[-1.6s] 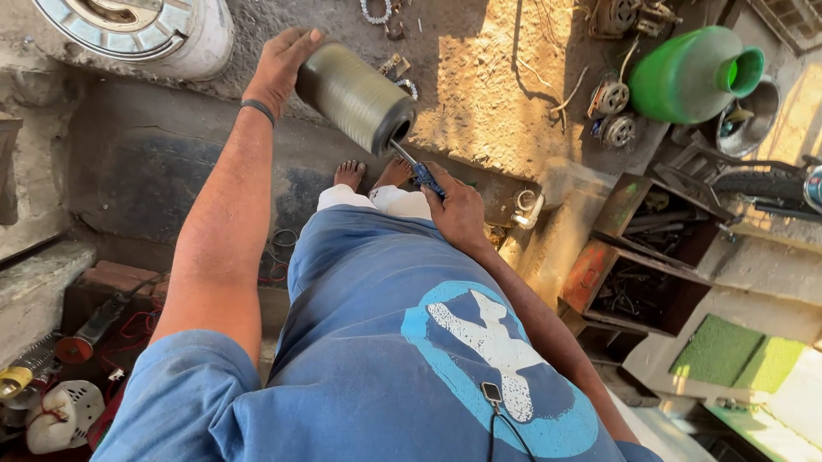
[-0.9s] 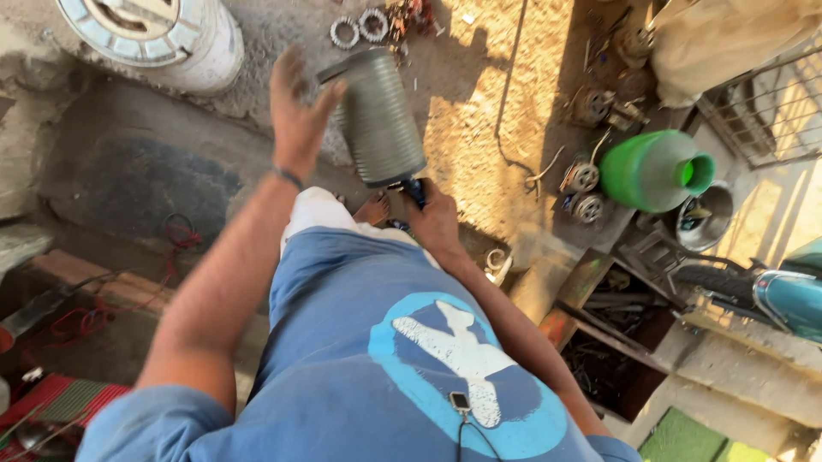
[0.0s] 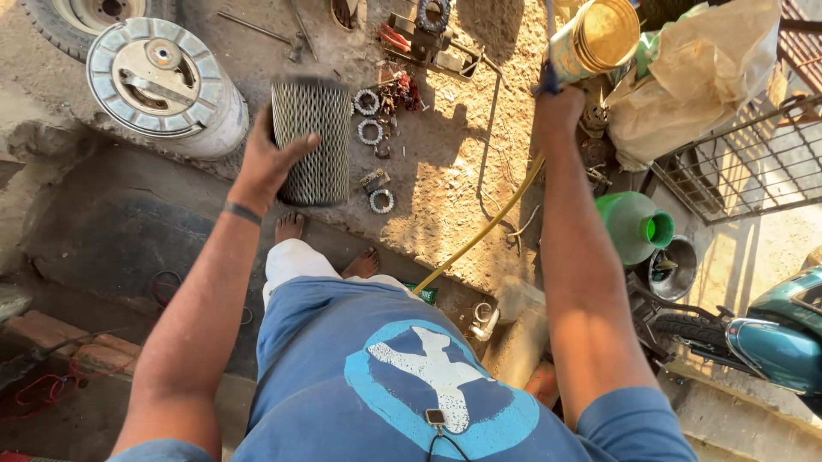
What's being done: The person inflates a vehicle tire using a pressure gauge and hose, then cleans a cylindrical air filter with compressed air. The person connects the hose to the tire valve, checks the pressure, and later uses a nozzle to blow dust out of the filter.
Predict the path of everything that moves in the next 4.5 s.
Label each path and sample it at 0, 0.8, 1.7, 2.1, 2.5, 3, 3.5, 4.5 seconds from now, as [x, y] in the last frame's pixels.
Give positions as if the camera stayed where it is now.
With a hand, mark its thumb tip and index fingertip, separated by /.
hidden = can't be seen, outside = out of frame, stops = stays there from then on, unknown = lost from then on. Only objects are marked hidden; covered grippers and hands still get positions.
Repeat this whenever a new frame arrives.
cylindrical mesh air filter: [312, 141] [214, 161] [371, 317] outside outside outside outside outside
blue air blow gun with yellow hose: [550, 74] [539, 78] [387, 391] [372, 452] outside outside outside outside
left hand: [314, 140]/[285, 100] [207, 150]/[194, 128] [377, 304]/[399, 285] outside outside outside outside outside
right hand: [531, 94]/[536, 103] [509, 91]/[513, 106] [378, 387]/[388, 388] outside outside outside outside outside

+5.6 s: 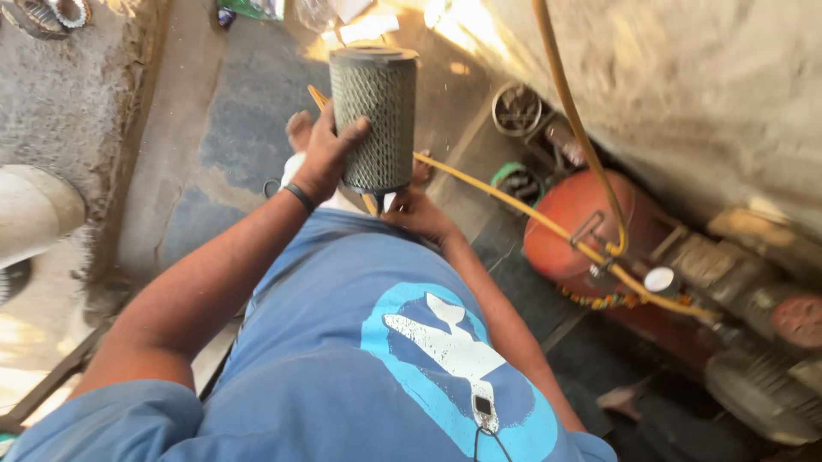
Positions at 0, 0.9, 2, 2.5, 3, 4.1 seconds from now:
cylindrical mesh air filter: [375, 121] outside hidden outside outside hidden
blue air blow gun with yellow hose: [380, 204] outside outside outside hidden hidden
left hand: [366, 121]/[356, 97] outside unknown
right hand: [382, 217]/[385, 214] [295, 2]/[315, 3] outside unknown

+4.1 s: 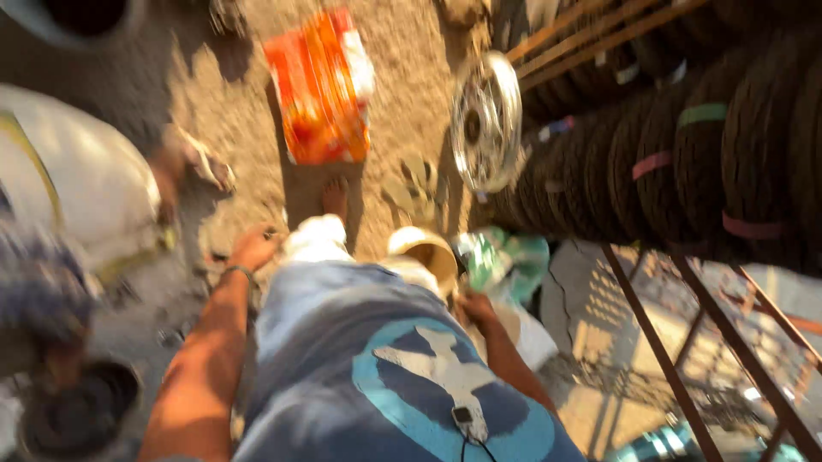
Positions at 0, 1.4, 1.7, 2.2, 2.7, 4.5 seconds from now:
left hand: [289, 231]/[275, 222] outside outside outside outside outside
right hand: [451, 287]/[454, 289] outside outside outside outside outside

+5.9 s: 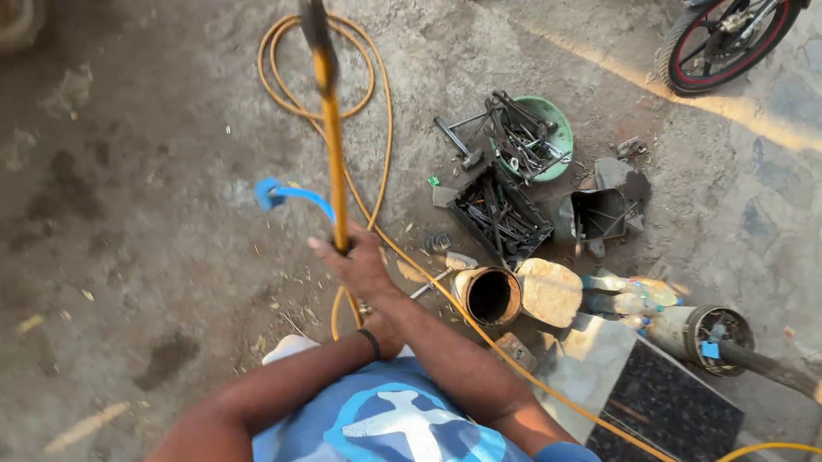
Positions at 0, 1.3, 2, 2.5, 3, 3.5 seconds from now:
pressure gauge with blue tube: [302, 195] outside outside outside outside outside
yellow inflation hose with valve chuck: [330, 128] [441, 97] [558, 121] [558, 78] [535, 91] [541, 55]
left hand: [406, 346]/[409, 334] outside outside outside outside outside
right hand: [314, 247]/[336, 254] outside outside outside outside outside

